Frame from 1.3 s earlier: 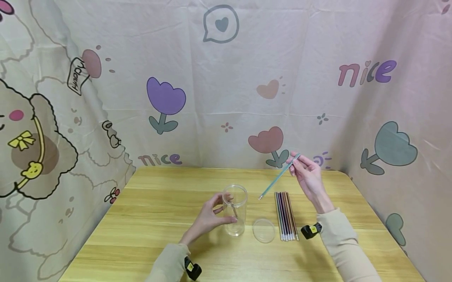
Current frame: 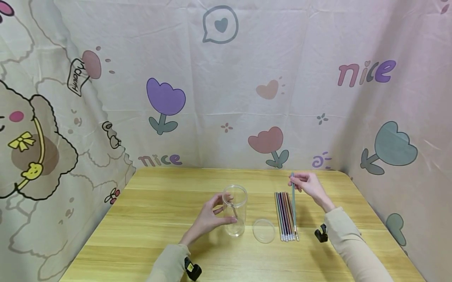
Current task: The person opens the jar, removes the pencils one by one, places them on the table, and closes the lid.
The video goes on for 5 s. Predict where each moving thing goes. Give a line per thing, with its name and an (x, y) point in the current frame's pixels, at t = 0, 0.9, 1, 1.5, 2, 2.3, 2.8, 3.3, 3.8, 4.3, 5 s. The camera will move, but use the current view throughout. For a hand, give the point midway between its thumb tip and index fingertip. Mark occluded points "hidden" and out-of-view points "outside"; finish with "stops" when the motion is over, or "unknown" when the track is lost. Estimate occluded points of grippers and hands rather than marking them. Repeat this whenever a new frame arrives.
teal pencil: (294, 201) (297, 209) (297, 209) (297, 211) (297, 212) (296, 213) (295, 214) stops
right hand: (287, 179) (289, 188) (289, 189) (289, 190) (289, 193) stops

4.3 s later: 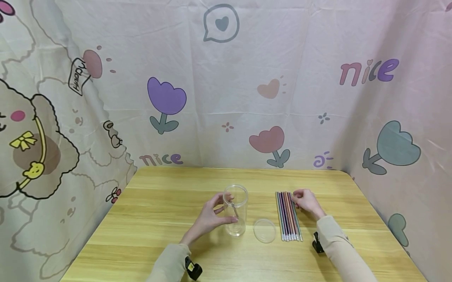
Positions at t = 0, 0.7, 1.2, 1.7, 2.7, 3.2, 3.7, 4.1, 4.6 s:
right hand: (290, 198) (290, 195) (288, 188) (287, 181) (269, 174) (258, 177) (245, 183) (236, 189) (231, 194)

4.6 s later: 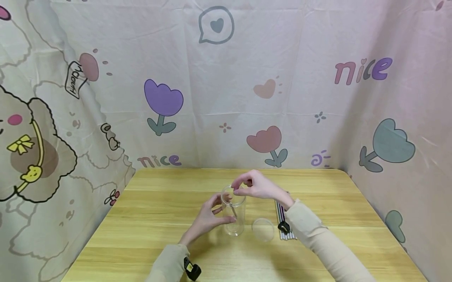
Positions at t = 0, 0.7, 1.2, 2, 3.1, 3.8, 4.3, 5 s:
red pencil: (234, 211) (234, 211) (233, 211) (233, 207) (242, 184) (254, 173) (265, 171) (273, 176)
right hand: (228, 194) (225, 204) (225, 208) (226, 197) (250, 168) (268, 154) (279, 148) (275, 150)

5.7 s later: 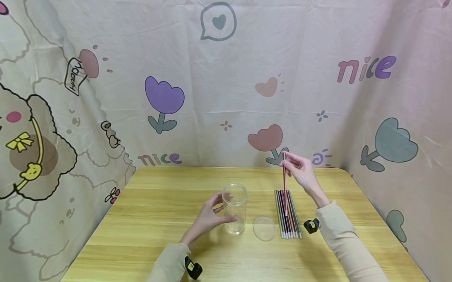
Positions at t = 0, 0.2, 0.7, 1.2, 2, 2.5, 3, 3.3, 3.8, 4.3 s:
red pencil: (285, 184) (287, 186) (292, 192) (297, 197) (299, 203) (299, 206) (299, 209) stops
right hand: (281, 157) (282, 160) (287, 166) (291, 171) (293, 179) (293, 183) (293, 188) (293, 191) (292, 194) (291, 197)

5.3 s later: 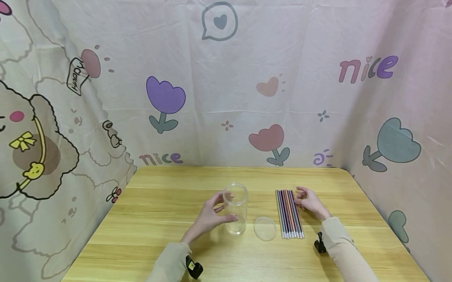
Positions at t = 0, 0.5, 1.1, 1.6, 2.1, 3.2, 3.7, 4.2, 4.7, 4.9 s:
clear round jar lid: (265, 228) (265, 228) (265, 228) (265, 228) (265, 228) (265, 228) (265, 229) (265, 228) (265, 208) (264, 200)
right hand: (293, 197) (294, 198) (293, 200) (288, 196) (271, 214) (264, 232) (263, 234) (263, 232) (259, 211) (259, 201)

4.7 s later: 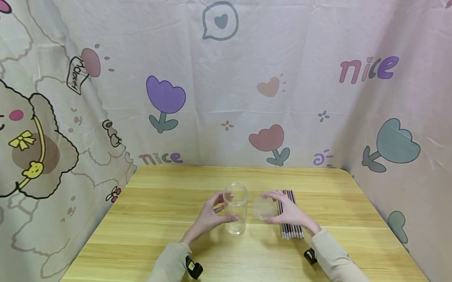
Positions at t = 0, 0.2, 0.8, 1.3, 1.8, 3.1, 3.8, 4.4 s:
clear round jar lid: (265, 208) (264, 200) (258, 188) (246, 190) (239, 192) stops
right hand: (259, 211) (259, 201) (255, 189) (242, 191) (234, 192) stops

